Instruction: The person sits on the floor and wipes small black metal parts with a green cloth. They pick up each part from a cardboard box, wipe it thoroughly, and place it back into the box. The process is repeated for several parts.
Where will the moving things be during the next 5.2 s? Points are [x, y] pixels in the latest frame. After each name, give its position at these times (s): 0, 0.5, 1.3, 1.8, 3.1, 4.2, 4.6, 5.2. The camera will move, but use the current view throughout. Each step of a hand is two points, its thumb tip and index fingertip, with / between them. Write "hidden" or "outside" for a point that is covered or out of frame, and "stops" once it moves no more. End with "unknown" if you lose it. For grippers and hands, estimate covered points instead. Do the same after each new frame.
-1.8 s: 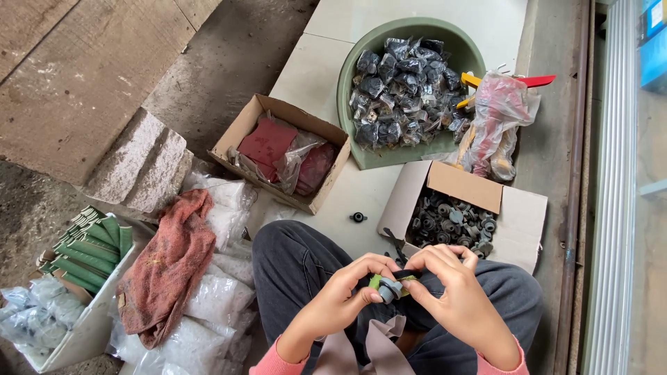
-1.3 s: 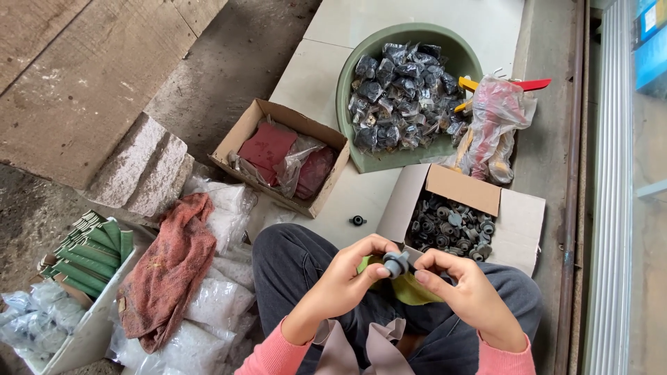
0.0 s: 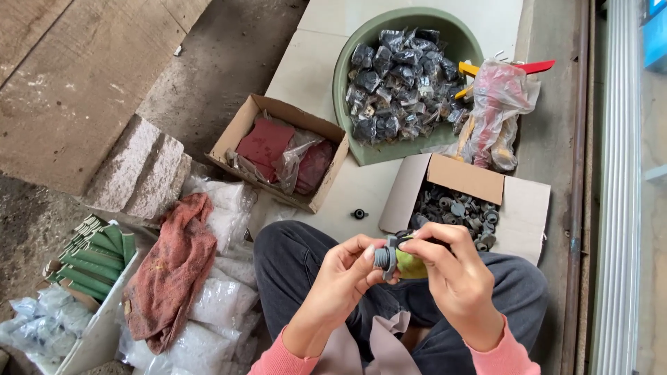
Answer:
small grey and black knob-shaped part: [387, 257] [378, 243] [385, 251] [388, 255] [379, 238] [395, 255] [396, 258] [386, 248]
green cloth with black edge: [412, 265] [402, 270] [396, 276] [388, 282] [404, 270] [397, 282] [391, 293] [408, 273]
left hand: [374, 250]/[388, 250] [373, 246]/[373, 232] [390, 264]/[377, 251] [395, 267]/[381, 256] [374, 247]/[375, 228] [400, 270]/[387, 246] [404, 274]/[388, 252] [392, 261]/[384, 244]
right hand: [426, 248]/[406, 245] [424, 250]/[418, 240] [412, 253]/[401, 253] [416, 260]/[406, 255] [420, 263]/[420, 259] [419, 262]/[409, 257] [420, 272]/[414, 262] [424, 263]/[424, 260]

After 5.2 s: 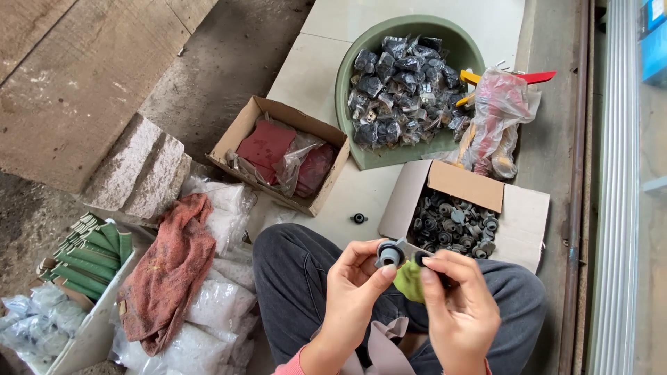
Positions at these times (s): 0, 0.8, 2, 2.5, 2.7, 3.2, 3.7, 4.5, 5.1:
small grey and black knob-shaped part: [390, 254] [394, 254] [398, 260] [391, 253] [392, 255] [396, 263] [386, 251] [379, 243] [381, 247]
green cloth with black edge: [412, 280] [404, 289] [407, 286] [405, 284] [406, 284] [400, 281] [397, 282] [388, 274] [405, 280]
left hand: [395, 268]/[387, 250] [403, 268]/[388, 251] [401, 271]/[397, 250] [397, 267]/[385, 252] [400, 270]/[386, 256] [403, 277]/[391, 256] [392, 266]/[380, 249] [382, 256]/[370, 249] [379, 254]/[365, 255]
right hand: [427, 270]/[427, 267] [411, 275]/[409, 269] [418, 273]/[422, 262] [426, 276]/[444, 268] [423, 267]/[430, 254] [411, 264]/[408, 262] [415, 268]/[412, 266] [395, 266]/[404, 264] [425, 268]/[423, 262]

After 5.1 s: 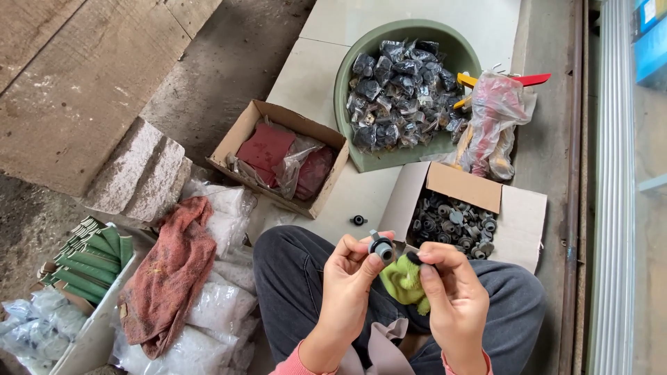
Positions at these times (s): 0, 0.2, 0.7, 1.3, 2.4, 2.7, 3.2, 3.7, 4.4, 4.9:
small grey and black knob-shaped part: [381, 247] [381, 247] [377, 251] [375, 258] [379, 254] [378, 256] [388, 264] [379, 268] [365, 245] [368, 252]
green cloth with black edge: [405, 280] [401, 280] [393, 279] [396, 285] [390, 268] [393, 276] [394, 288] [395, 279] [390, 265] [403, 270]
left hand: [380, 254]/[365, 255] [385, 257]/[371, 255] [386, 262]/[372, 237] [384, 269]/[370, 243] [387, 267]/[383, 238] [385, 266]/[383, 240] [384, 273]/[398, 250] [381, 274]/[389, 256] [369, 261]/[370, 234] [362, 259]/[378, 240]
right hand: [426, 268]/[423, 262] [412, 260]/[410, 251] [399, 266]/[394, 258] [396, 274]/[398, 258] [394, 270]/[395, 269] [404, 281]/[413, 278] [408, 271]/[419, 252] [399, 277]/[418, 253] [406, 251]/[416, 239] [423, 245]/[426, 242]

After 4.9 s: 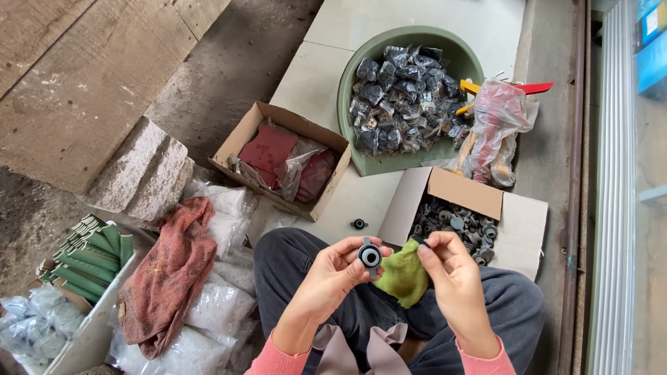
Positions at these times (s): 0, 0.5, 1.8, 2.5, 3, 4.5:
small grey and black knob-shaped part: [369, 256] [377, 258] [373, 261] [371, 268] [366, 282] [377, 264]
green cloth with black edge: [403, 275] [402, 289] [404, 276] [404, 279] [404, 307] [397, 282]
left hand: [364, 262]/[380, 244] [374, 268]/[385, 247] [369, 270]/[380, 248] [382, 275]/[389, 260] [391, 277]/[385, 277] [385, 278]/[376, 261]
right hand: [424, 250]/[427, 247] [399, 270]/[393, 264] [422, 263]/[425, 259] [405, 277]/[410, 267] [402, 280]/[393, 288] [391, 272]/[391, 269]

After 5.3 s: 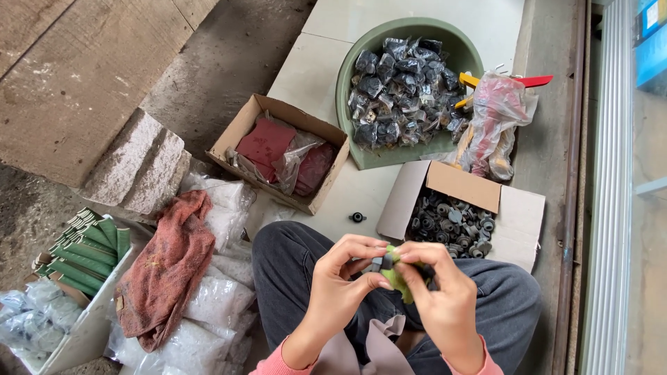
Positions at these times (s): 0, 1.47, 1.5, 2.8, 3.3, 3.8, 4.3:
small grey and black knob-shaped part: [377, 264] [377, 261] [376, 261] [373, 250] [368, 250] [374, 256] [374, 263]
green cloth with black edge: [399, 275] [395, 262] [395, 260] [383, 282] [390, 254] [417, 261] [388, 273]
left hand: [393, 278]/[382, 256] [371, 267]/[377, 249] [370, 268]/[377, 251] [371, 254]/[371, 240] [363, 254]/[367, 239] [364, 252]/[377, 243] [374, 258]/[385, 253]
right hand: [402, 264]/[403, 260] [395, 280]/[406, 285] [395, 282]/[404, 286] [395, 266]/[391, 259] [387, 267]/[382, 258] [453, 255]/[458, 249] [393, 267]/[390, 258]

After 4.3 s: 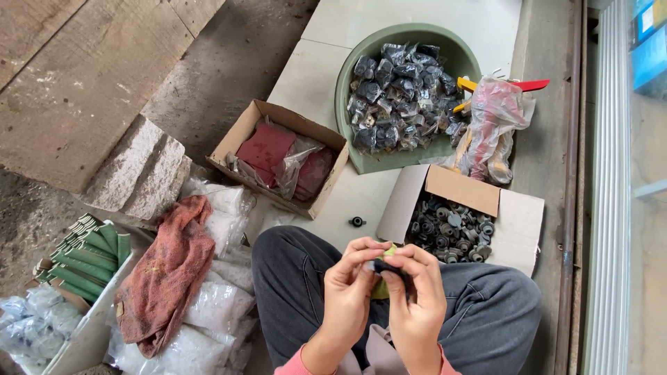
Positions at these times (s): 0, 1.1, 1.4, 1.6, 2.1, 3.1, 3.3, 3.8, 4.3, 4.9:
small grey and black knob-shaped part: [373, 266] [395, 275] [391, 270] [377, 266] [389, 264] [391, 265] [388, 261] [389, 268] [383, 258] [388, 269]
green cloth with black edge: [387, 276] [369, 259] [375, 281] [399, 262] [396, 255] [400, 257] [395, 261] [403, 261] [384, 287] [387, 277]
left hand: [372, 261]/[383, 256] [393, 283]/[420, 302] [385, 273]/[410, 298] [371, 266]/[376, 287] [387, 267]/[384, 284] [375, 259]/[378, 249] [374, 274]/[377, 248] [383, 272]/[382, 257] [367, 268]/[371, 274] [380, 282]/[373, 271]
right hand: [391, 270]/[388, 261] [410, 255]/[402, 255] [398, 269]/[390, 251] [409, 258]/[418, 249] [399, 265]/[395, 245] [414, 270]/[416, 250] [413, 269]/[416, 254] [406, 269]/[411, 255] [392, 283]/[389, 265] [389, 286]/[392, 277]

